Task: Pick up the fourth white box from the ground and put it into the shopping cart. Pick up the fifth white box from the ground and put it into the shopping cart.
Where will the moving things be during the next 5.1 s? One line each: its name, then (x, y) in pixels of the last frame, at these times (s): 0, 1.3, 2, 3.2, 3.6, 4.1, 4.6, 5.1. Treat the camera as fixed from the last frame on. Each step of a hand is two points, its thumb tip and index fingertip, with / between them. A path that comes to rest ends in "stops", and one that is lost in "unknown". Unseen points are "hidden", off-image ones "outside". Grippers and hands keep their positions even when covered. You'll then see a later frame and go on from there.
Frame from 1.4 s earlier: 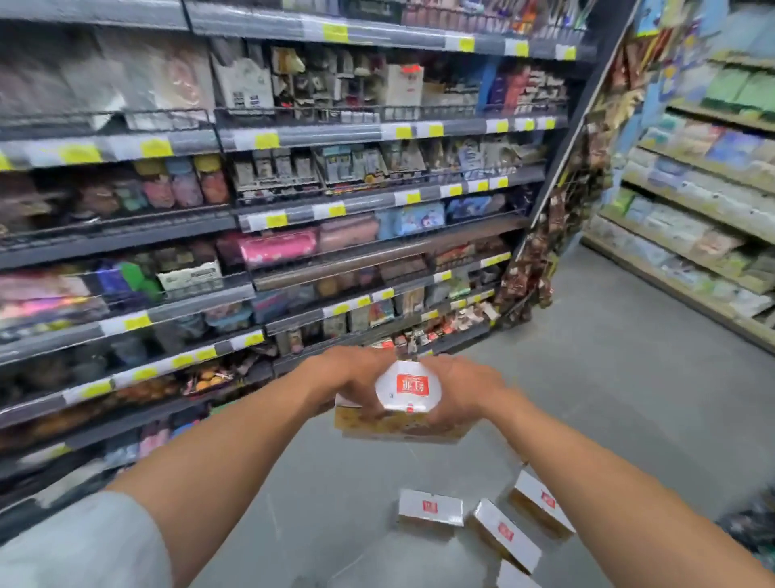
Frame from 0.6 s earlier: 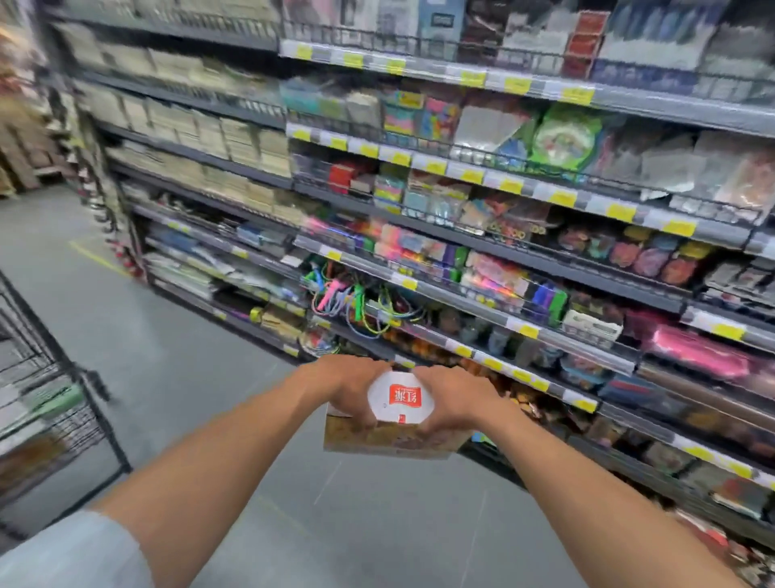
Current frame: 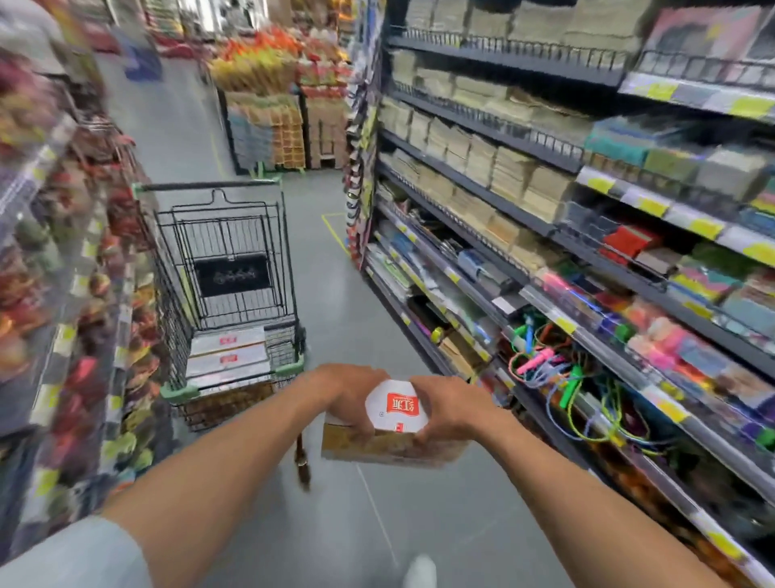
white box with red logo and yellow sides: (396, 418) (225, 275) (219, 293) (220, 330) (207, 324) (207, 324) (207, 324) hidden
left hand: (374, 437)/(389, 388) (213, 286)/(214, 262) (214, 296)/(208, 285) (203, 339)/(206, 323) (212, 324)/(193, 311) (192, 334)/(149, 325) (239, 422)/(170, 468) (467, 573)/outside
right hand: (411, 437)/(415, 401) (242, 281)/(234, 264) (225, 298)/(225, 283) (232, 331)/(227, 319) (225, 317)/(215, 304) (198, 320)/(170, 319) (240, 378)/(151, 394) (386, 526)/outside

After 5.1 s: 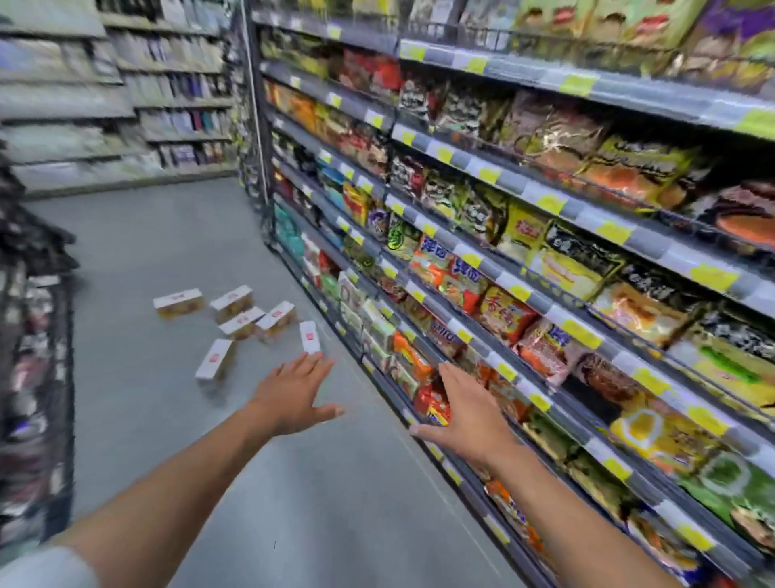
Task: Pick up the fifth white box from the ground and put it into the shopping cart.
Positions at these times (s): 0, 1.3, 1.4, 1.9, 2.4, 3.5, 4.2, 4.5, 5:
white box with red logo and yellow sides: (216, 363) (216, 363) (216, 363) (216, 363) (216, 363) (215, 361) (203, 353) (179, 327) (146, 259)
left hand: (345, 403)/(331, 353) (159, 288)/(135, 272) (154, 282)/(131, 267) (151, 266)/(124, 256) (175, 280)/(150, 276) (223, 367)/(199, 368) (205, 358)/(189, 356) (182, 331)/(162, 329) (156, 264)/(129, 262)
right hand: (406, 425)/(440, 356) (222, 263)/(223, 233) (214, 257)/(218, 230) (191, 233)/(189, 213) (188, 259)/(174, 247) (221, 362)/(198, 354) (209, 351)/(192, 347) (187, 324)/(170, 319) (162, 255)/(137, 251)

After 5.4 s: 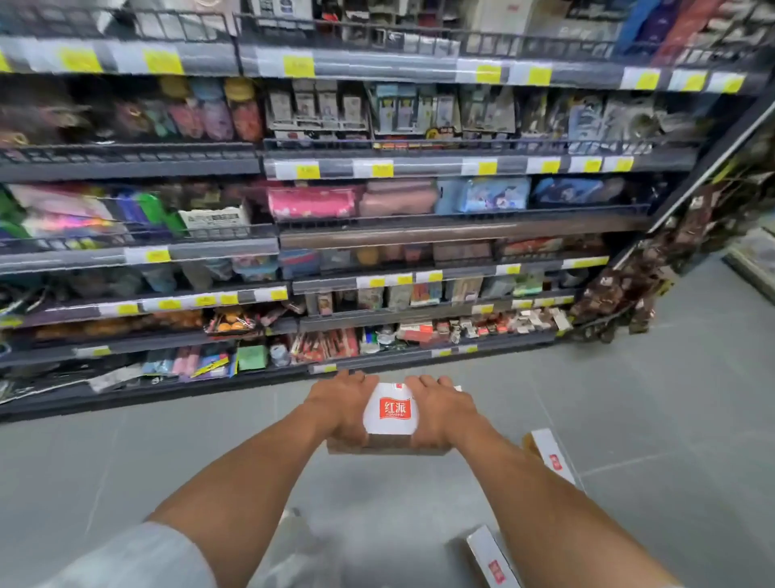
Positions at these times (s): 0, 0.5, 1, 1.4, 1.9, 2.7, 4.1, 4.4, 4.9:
white box with red logo and yellow sides: (392, 418) (131, 422) outside outside outside hidden outside outside outside
left hand: (373, 439)/(374, 382) (106, 465)/(92, 383) outside outside outside unknown
right hand: (401, 441)/(405, 381) (151, 444)/(136, 374) outside outside outside unknown

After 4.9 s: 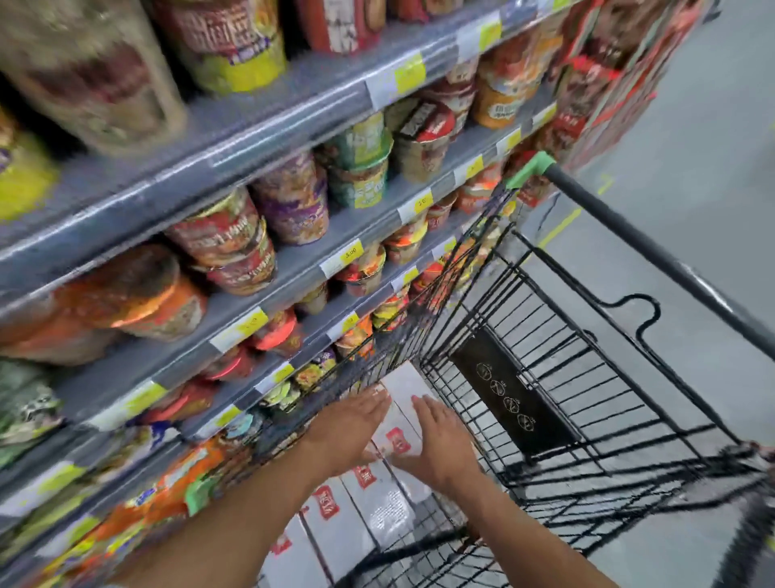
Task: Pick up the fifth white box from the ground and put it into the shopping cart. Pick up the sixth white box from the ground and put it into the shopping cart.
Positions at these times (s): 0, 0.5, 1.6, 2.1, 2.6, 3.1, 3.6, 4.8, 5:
left hand: (382, 448)/(392, 387) outside/(123, 535) unknown
right hand: (386, 448)/(416, 391) outside/(239, 477) unknown

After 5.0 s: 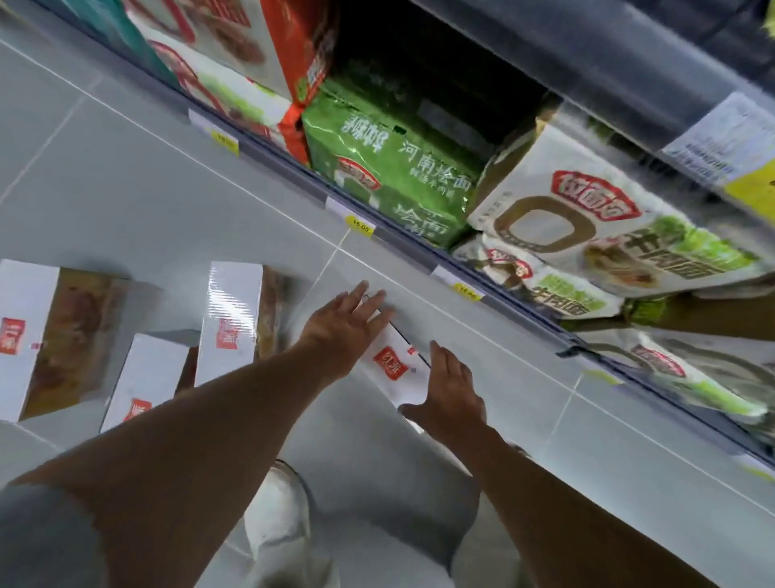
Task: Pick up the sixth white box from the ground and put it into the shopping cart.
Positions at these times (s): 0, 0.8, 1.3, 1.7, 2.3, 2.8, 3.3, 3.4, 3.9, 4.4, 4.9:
white box with red logo and yellow sides: (392, 365) (389, 377) (401, 524) hidden hidden hidden hidden hidden hidden hidden hidden
left hand: (350, 349)/(390, 302) (341, 379)/(370, 312) outside/(231, 420) unknown
right hand: (391, 403)/(431, 342) (388, 422)/(419, 352) outside/(557, 488) unknown

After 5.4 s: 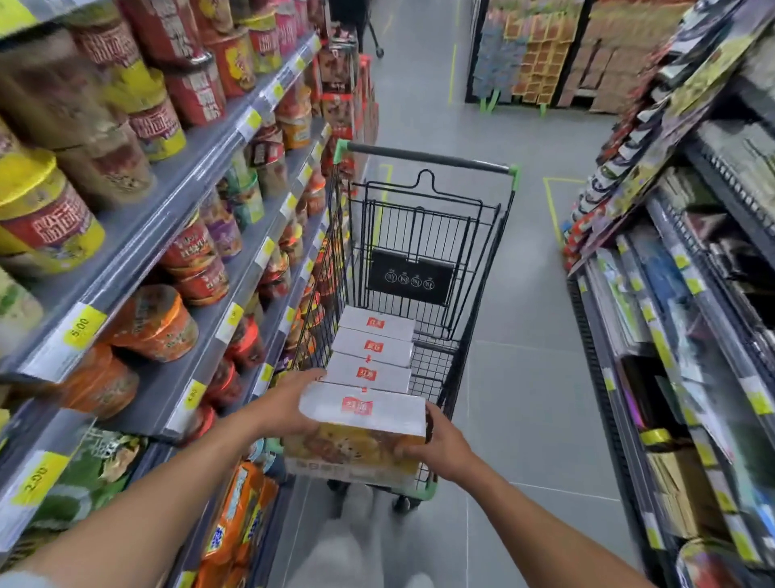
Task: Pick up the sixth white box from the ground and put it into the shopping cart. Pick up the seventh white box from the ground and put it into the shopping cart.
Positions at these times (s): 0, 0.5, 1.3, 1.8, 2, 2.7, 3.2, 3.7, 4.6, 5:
white box with red logo and yellow sides: (360, 430) (346, 406) (337, 409) (339, 401) (338, 408) hidden hidden hidden hidden hidden
left hand: (317, 428)/(324, 372) (329, 375)/(308, 364) (306, 384)/(319, 373) (334, 375)/(351, 349) (368, 389)/(383, 354) outside unknown
right hand: (394, 456)/(411, 404) (379, 400)/(399, 401) (367, 409)/(373, 407) (374, 394)/(391, 387) (388, 396)/(417, 376) outside unknown

